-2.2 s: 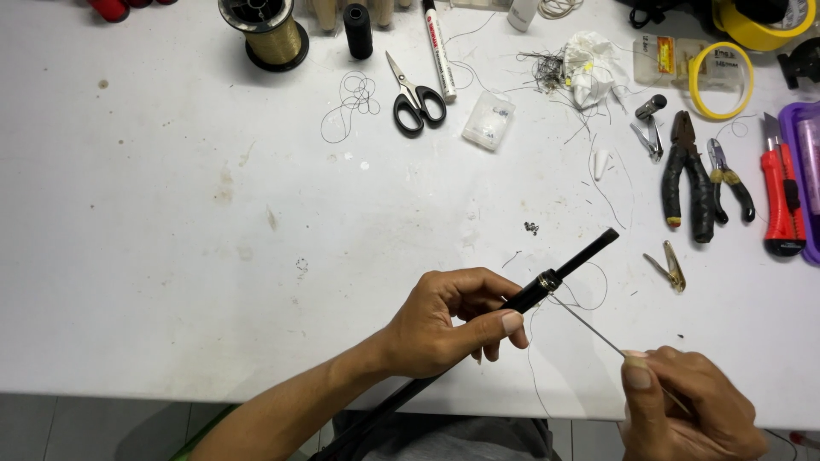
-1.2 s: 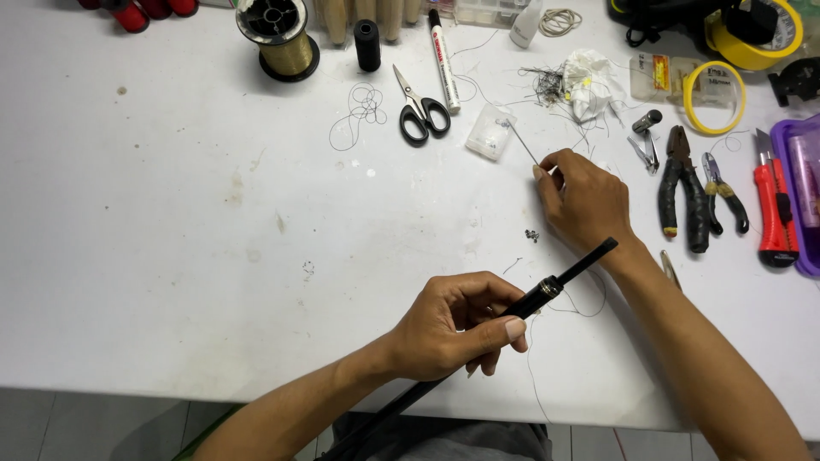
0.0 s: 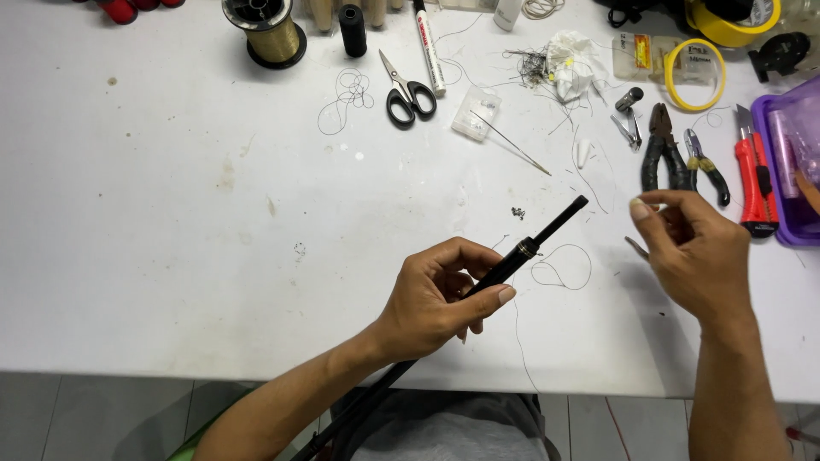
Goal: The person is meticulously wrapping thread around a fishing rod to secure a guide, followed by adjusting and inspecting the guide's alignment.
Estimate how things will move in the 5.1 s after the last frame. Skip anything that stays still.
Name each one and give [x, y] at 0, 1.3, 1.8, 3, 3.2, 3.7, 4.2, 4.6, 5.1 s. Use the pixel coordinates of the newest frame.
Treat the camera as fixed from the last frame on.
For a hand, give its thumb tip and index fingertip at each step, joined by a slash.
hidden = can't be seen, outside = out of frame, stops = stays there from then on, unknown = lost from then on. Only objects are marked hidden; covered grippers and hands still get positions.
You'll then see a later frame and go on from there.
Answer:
black fishing rod: [448, 320] [485, 324] [489, 320] [497, 327] [493, 318] [448, 318] [445, 318] [445, 314] [462, 298]
gold nail clipper: [637, 248] [637, 248] [637, 248] [637, 248] [637, 248] [637, 248] [653, 242] [643, 205] [624, 186]
long strand of black thread: [561, 269] [576, 267] [575, 262] [578, 262] [582, 270] [582, 270] [582, 270] [582, 270] [585, 259]
left hand: [508, 294]/[503, 271] [518, 302]/[531, 306] [525, 303]/[542, 296] [526, 297]/[524, 294] [535, 307]/[534, 282] [514, 288]/[508, 270] [509, 280]/[510, 258] [517, 272]/[516, 269] [545, 260]/[543, 257]
right hand: [636, 209]/[640, 203] [543, 292]/[509, 269] [547, 294]/[516, 263] [551, 295]/[509, 287] [551, 306]/[526, 268] [708, 258]/[706, 260] [642, 253]/[654, 234] [638, 226]/[641, 221] [630, 223]/[616, 214]

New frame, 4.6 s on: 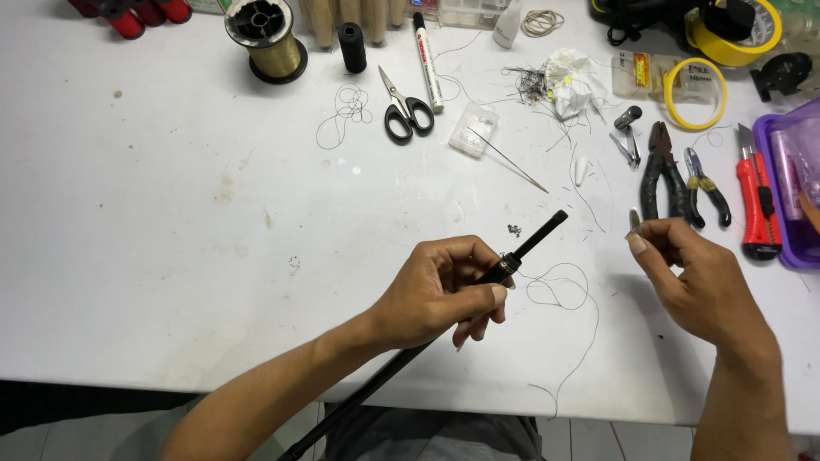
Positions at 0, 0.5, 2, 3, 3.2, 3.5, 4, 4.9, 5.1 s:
black fishing rod: [432, 334] [449, 318] [460, 296] [461, 299] [461, 299] [462, 299] [463, 299] [451, 305] [447, 302]
gold nail clipper: [637, 227] [609, 185] [557, 251] [559, 264] [560, 266] [560, 268] [563, 275] [642, 257] [601, 219]
long strand of black thread: [570, 295] [573, 282] [560, 237] [560, 236] [560, 236] [559, 235] [561, 235] [563, 272] [562, 272]
left hand: [505, 294]/[504, 291] [533, 283]/[532, 279] [535, 282]/[525, 290] [538, 285]/[530, 288] [538, 284]/[529, 289] [540, 284]/[530, 289] [542, 285]/[533, 290] [536, 283]/[530, 292] [531, 278]/[524, 288]
right hand: [634, 246]/[637, 240] [618, 248]/[606, 237] [557, 326]/[624, 297] [561, 330]/[623, 292] [563, 329]/[622, 292] [568, 328]/[622, 296] [572, 328]/[620, 298] [666, 273]/[662, 267] [597, 217]/[600, 231]

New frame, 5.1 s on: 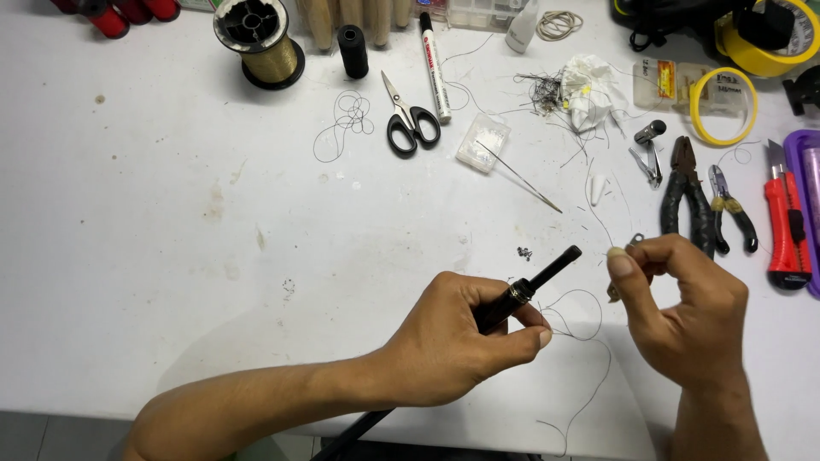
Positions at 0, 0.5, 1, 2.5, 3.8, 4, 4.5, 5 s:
black fishing rod: [451, 356] [425, 363] [406, 378] [446, 388] [455, 400] [455, 399] [467, 405] [468, 408]
gold nail clipper: [625, 262] [618, 285] [638, 305] [638, 305] [699, 267] [716, 289] [614, 424] [597, 422]
long strand of black thread: [584, 336] [581, 348] [584, 369] [669, 360] stops
left hand: [546, 334]/[537, 344] [540, 325]/[535, 332] [536, 322]/[528, 332] [524, 350]/[504, 343] [518, 352]/[560, 353] [517, 352]/[558, 353] [544, 380]/[561, 356] [546, 383]/[565, 355]
right hand: [618, 255]/[621, 270] [606, 269]/[635, 296] [588, 362]/[536, 345] [640, 277]/[646, 257] [720, 265]/[699, 279] [739, 293]/[717, 297] [583, 445]/[682, 440] [556, 421]/[650, 436]

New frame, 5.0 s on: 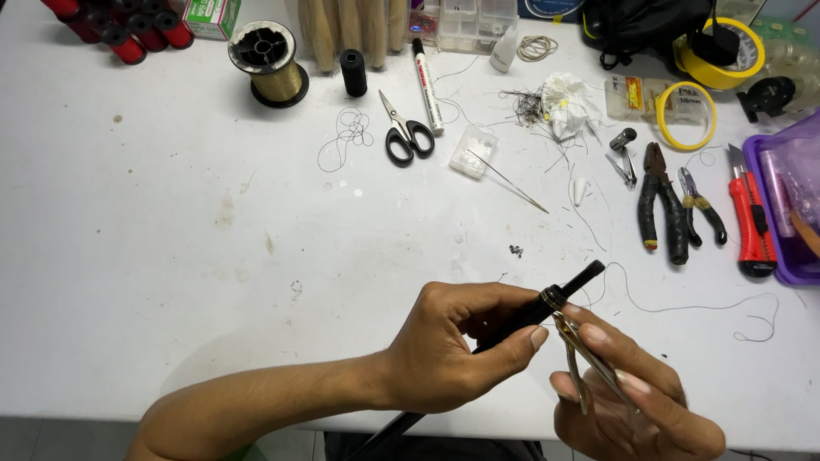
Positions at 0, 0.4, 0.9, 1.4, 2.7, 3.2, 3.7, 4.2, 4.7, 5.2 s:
black fishing rod: [474, 361] [474, 361] [476, 361] [477, 360] [468, 355] [468, 354] [477, 358] [484, 351] [487, 339] [504, 324]
gold nail clipper: [586, 359] [585, 357] [587, 355] [587, 356] [613, 331] [565, 341] stops
left hand: [541, 333]/[557, 310] [540, 333]/[557, 310] [543, 333]/[557, 312] [543, 332]/[557, 310] [538, 315]/[547, 300] [530, 308]/[545, 299] [542, 319]/[553, 305] [526, 312]/[539, 295] [530, 307]/[543, 294] [549, 313]/[544, 286]
right hand: [552, 374]/[631, 369] [555, 386]/[629, 369] [559, 389]/[625, 369] [564, 392]/[621, 363] [587, 348]/[669, 343] [548, 334]/[569, 337] [581, 328]/[576, 281] [546, 312]/[524, 276] [556, 312]/[527, 271] [582, 286]/[552, 267]

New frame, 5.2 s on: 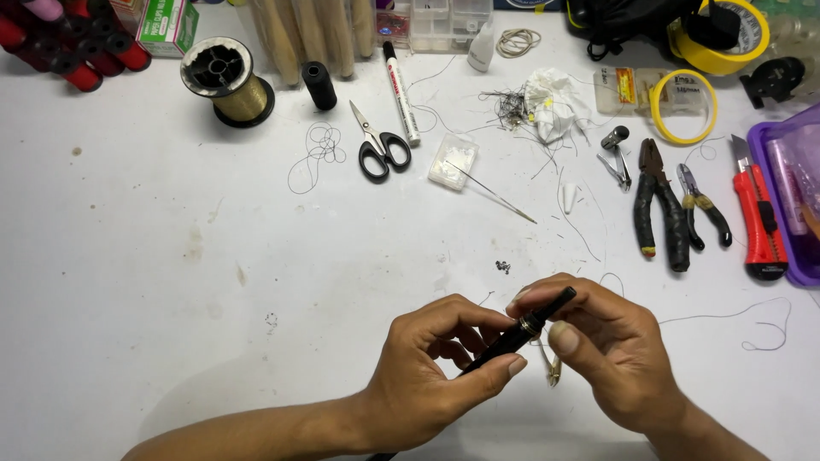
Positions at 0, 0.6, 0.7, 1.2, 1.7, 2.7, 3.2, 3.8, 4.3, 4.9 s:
black fishing rod: [471, 373] [485, 367] [488, 368] [488, 359] [483, 348] [455, 381] [458, 406] [463, 411] [439, 408] [433, 425]
left hand: [519, 362]/[514, 329] [522, 363]/[522, 334] [523, 368]/[523, 343] [508, 376]/[509, 348] [502, 363]/[504, 335] [517, 354]/[522, 330] [519, 366]/[543, 341] [516, 368]/[551, 344] [482, 392]/[492, 339] [472, 401]/[494, 363]
right hand: [556, 328]/[525, 302] [628, 292]/[568, 268] [634, 269]/[582, 247] [684, 400]/[706, 429] [670, 319]/[646, 365] [547, 313]/[528, 301] [589, 330]/[544, 314] [576, 337]/[552, 324] [572, 301]/[555, 289] [580, 306]/[560, 281]

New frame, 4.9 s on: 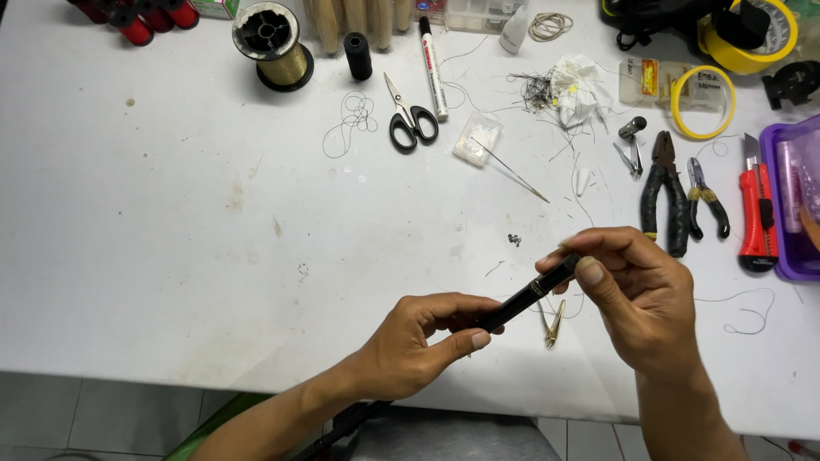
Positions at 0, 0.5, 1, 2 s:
black fishing rod: [451, 353] [443, 351] [426, 370] [438, 362]
left hand: [486, 336]/[506, 309] [483, 326]/[507, 299] [300, 454]/[308, 460] outside
right hand: [584, 265]/[569, 245] [551, 279]/[555, 248] [553, 286]/[565, 248] [555, 279]/[568, 248]

